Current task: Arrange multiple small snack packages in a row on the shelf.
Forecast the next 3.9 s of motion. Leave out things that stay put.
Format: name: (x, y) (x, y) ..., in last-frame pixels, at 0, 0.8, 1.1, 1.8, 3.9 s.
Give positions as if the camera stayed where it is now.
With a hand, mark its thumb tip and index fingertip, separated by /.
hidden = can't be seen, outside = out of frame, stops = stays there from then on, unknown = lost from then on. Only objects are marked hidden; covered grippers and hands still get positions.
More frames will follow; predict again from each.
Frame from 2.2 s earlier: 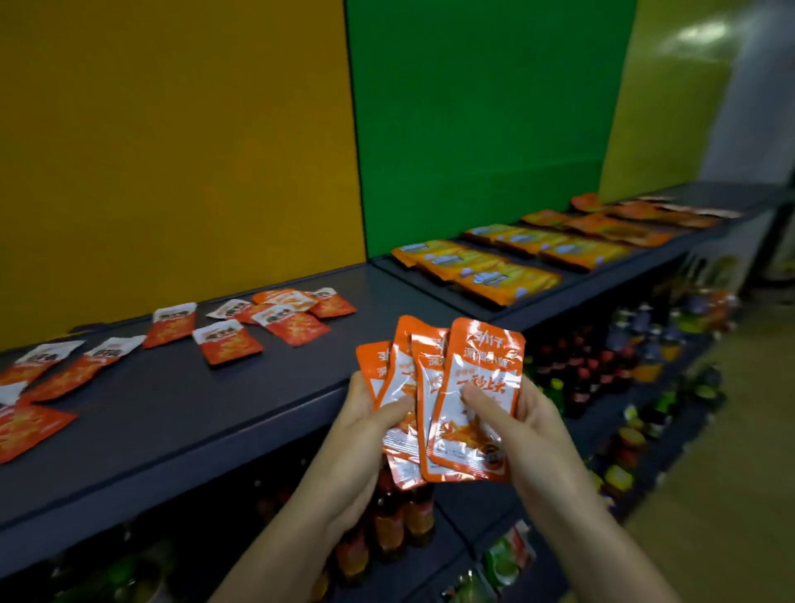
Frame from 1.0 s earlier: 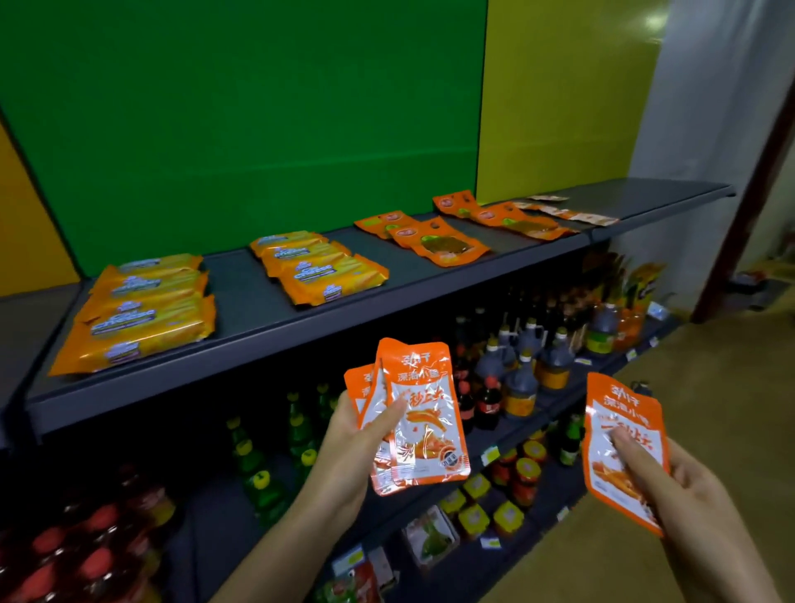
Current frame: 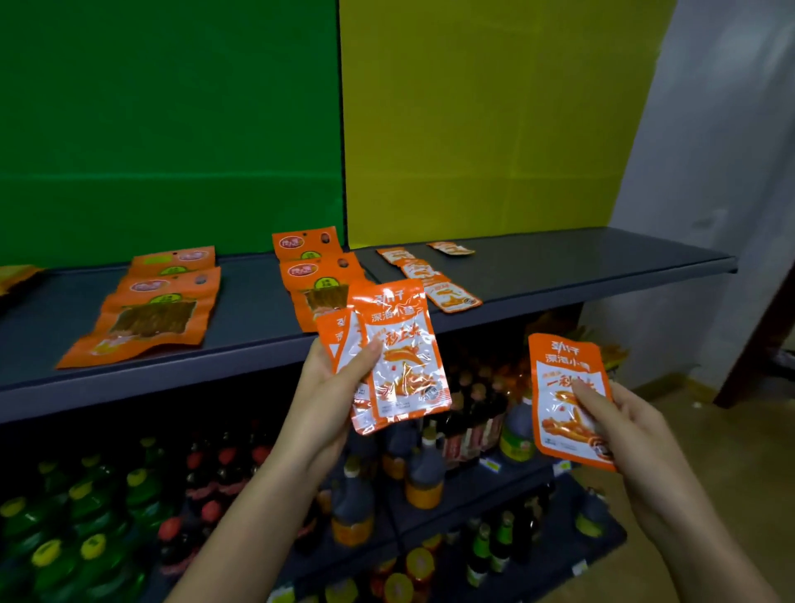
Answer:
orange fish snack packet: (571, 400) (506, 250) (478, 260) (493, 254) (536, 239)
orange fish snack packet: (401, 351) (456, 238) (448, 233) (477, 234) (522, 273)
orange fish snack packet: (354, 342) (432, 236) (427, 228) (462, 233) (524, 239)
orange fish snack packet: (333, 336) (411, 232) (415, 225) (451, 227) (497, 246)
left hand: (380, 341)/(370, 321) (437, 236)/(420, 229) (432, 229)/(411, 226) (463, 230)/(444, 229) (492, 238)/(489, 240)
right hand: (571, 382)/(556, 384) (498, 244)/(498, 252) (475, 249)/(478, 262) (485, 234)/(490, 253) (515, 237)/(518, 242)

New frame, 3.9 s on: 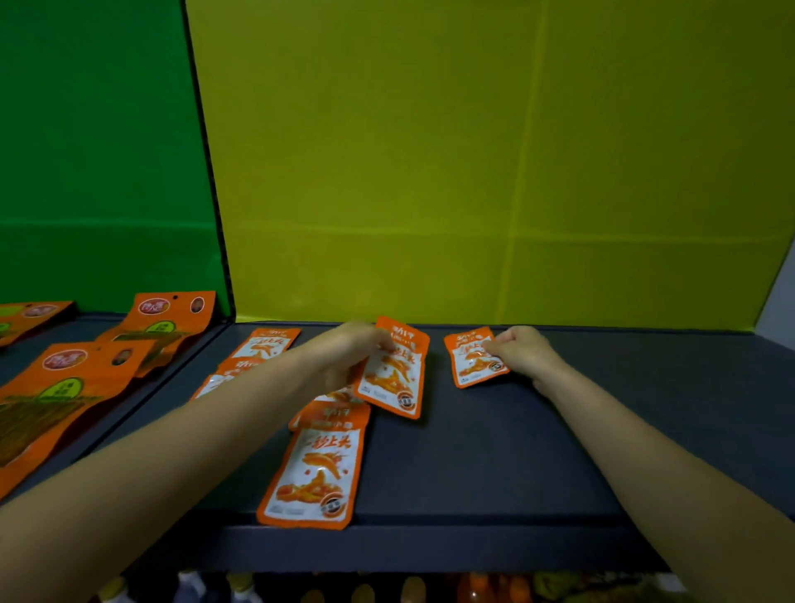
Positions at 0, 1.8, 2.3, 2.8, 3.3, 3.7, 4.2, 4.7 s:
orange fish snack packet: (476, 357) (479, 376) hidden hidden hidden hidden hidden hidden
orange fish snack packet: (395, 367) (504, 422) hidden hidden hidden hidden hidden hidden
left hand: (400, 349)/(401, 349) (144, 546)/(137, 535) unknown
right hand: (481, 343)/(485, 354) (411, 474)/(397, 470) outside outside outside outside outside outside

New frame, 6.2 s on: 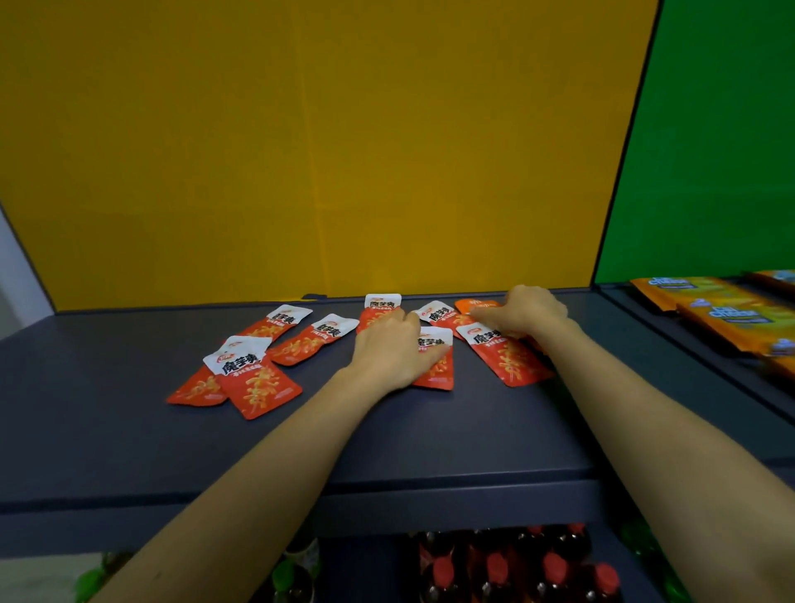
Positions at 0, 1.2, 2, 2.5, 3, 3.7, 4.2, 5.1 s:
orange fish snack packet: (478, 307) (582, 317) (573, 337) (667, 357) outside hidden hidden hidden
red and white konjac packet: hidden (535, 333) (531, 343) (595, 342) outside outside outside outside
red and white konjac packet: (434, 359) (477, 347) (442, 335) (518, 326) (762, 444) outside outside outside
red and white konjac packet: (504, 354) (519, 363) (490, 357) hidden hidden hidden hidden hidden
left hand: (448, 341)/(415, 327) (500, 330)/(475, 338) (489, 326)/(481, 322) (620, 319)/(614, 310) outside outside outside outside
right hand: (466, 308)/(506, 320) (558, 301)/(572, 303) (542, 326)/(558, 321) (635, 326)/(641, 314) outside unknown

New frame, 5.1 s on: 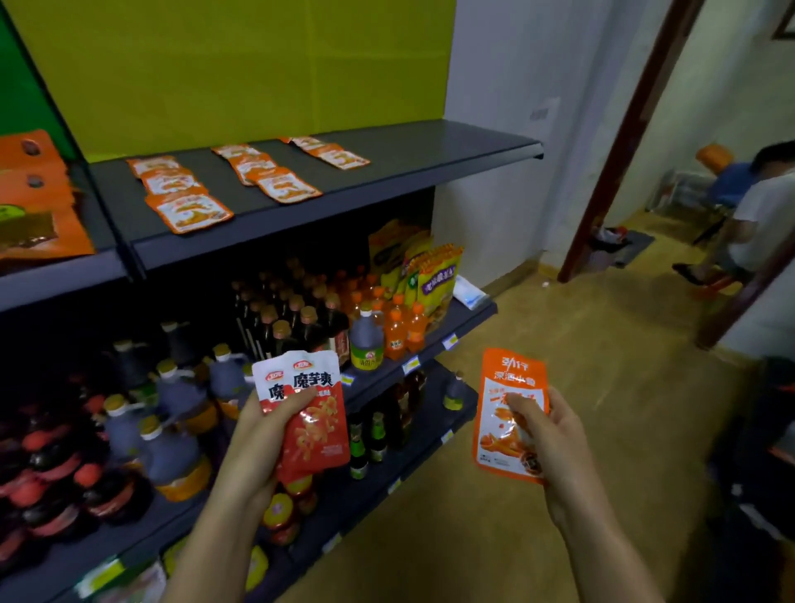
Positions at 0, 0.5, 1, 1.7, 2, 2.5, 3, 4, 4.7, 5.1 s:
orange fish snack packet: (512, 414) (454, 249) (381, 150) (366, 170) (379, 160) stops
red and white konjac packet: (313, 410) (356, 265) (339, 157) (365, 143) (376, 126) (381, 108) (361, 136) hidden (373, 121) (373, 121)
red and white konjac packet: (273, 392) (340, 244) (328, 138) (355, 126) (369, 104) (355, 106) (353, 111) (399, 109) (395, 138) (404, 136)
red and white konjac packet: hidden hidden hidden hidden hidden hidden hidden (367, 107) (383, 132) (411, 143)
left hand: (312, 388)/(309, 372) (359, 244)/(347, 239) (339, 140)/(330, 133) (361, 127)/(352, 122) (376, 111)/(371, 104) (344, 98)/(346, 99) (339, 109)/(344, 109) (387, 109)/(388, 106) (374, 125)/(381, 120) (405, 136)/(407, 134)
right hand: (506, 394)/(505, 387) (449, 234)/(447, 230) (371, 135)/(370, 139) (354, 147)/(363, 153) (381, 97)/(383, 125) (382, 101)/(390, 102) (366, 122)/(367, 128) (385, 109)/(386, 123) (384, 133)/(391, 148) (390, 128)/(400, 143)

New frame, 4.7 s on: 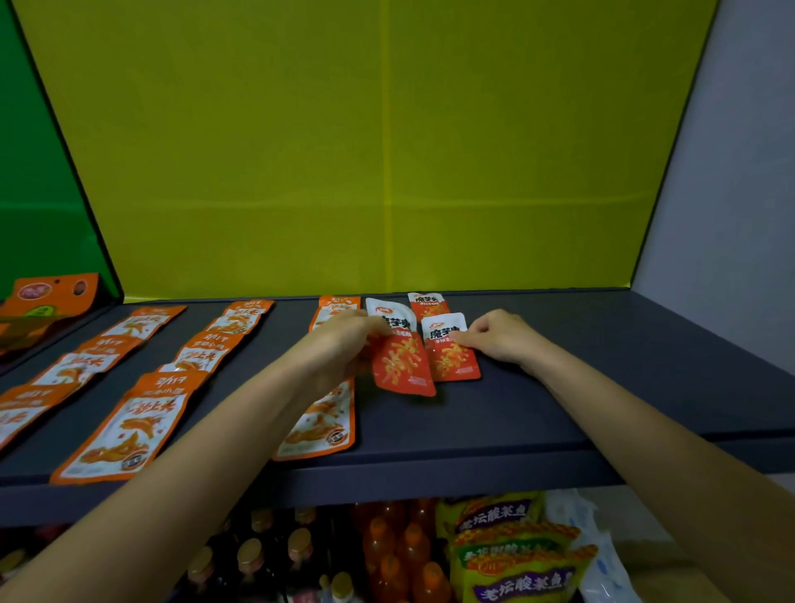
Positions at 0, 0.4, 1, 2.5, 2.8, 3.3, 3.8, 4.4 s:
red and white konjac packet: (399, 348) (441, 384) (466, 401) hidden hidden hidden hidden hidden
left hand: (390, 331)/(393, 331) (435, 366)/(433, 367) (462, 376)/(432, 363) unknown
right hand: (444, 330)/(464, 347) (453, 326)/(477, 348) (535, 353)/(540, 367) outside outside outside unknown

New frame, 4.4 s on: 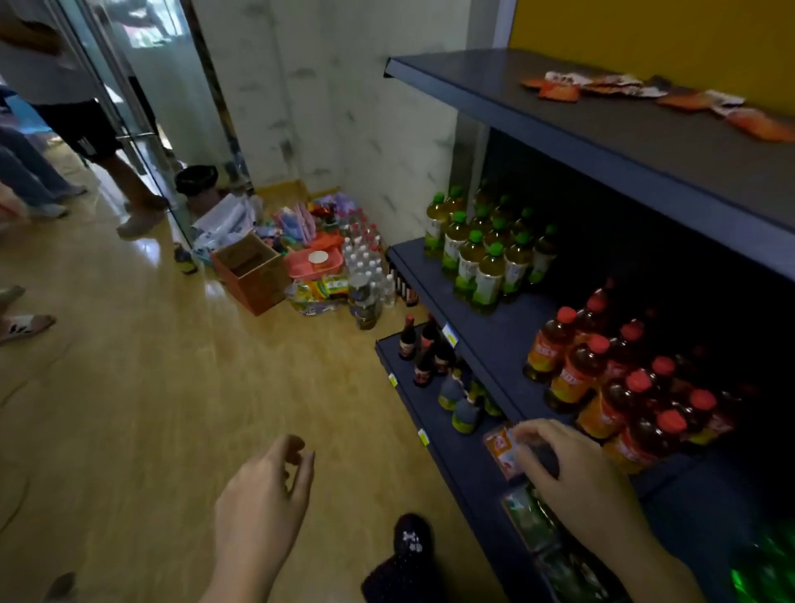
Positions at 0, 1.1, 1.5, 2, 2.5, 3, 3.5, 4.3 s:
bunch of red and white konjac packets: (559, 87) (559, 87) (562, 96) (556, 66) (596, 74) (612, 63) (703, 104) (698, 50)
red and white konjac packet: (624, 91) (624, 91) (624, 91) (621, 92) (737, 59) (776, 115) (780, 130) outside
red and white konjac packet: (758, 122) (758, 122) (758, 122) (758, 122) (758, 122) (758, 122) (742, 129) (790, 62)
red and white konjac packet: hidden (593, 59) (593, 59) (593, 59) (619, 66) hidden hidden hidden
red and white konjac packet: (699, 101) (699, 101) (699, 101) (699, 101) (699, 101) (699, 101) (712, 74) (737, 21)
left hand: (317, 445)/(310, 443) (563, 60)/(540, 71) (569, 92)/(554, 80) (566, 62)/(571, 51) (610, 68)/(605, 67) (627, 60)/(624, 56) (719, 96)/(714, 91) (721, 39)/(722, 28)
right hand: (513, 444)/(505, 434) (620, 68)/(618, 68) (630, 57)/(645, 96) (602, 83)/(648, 85) (719, 54)/(728, 62) (751, 116)/(773, 114) (744, 123)/(781, 130) (794, 67)/outside

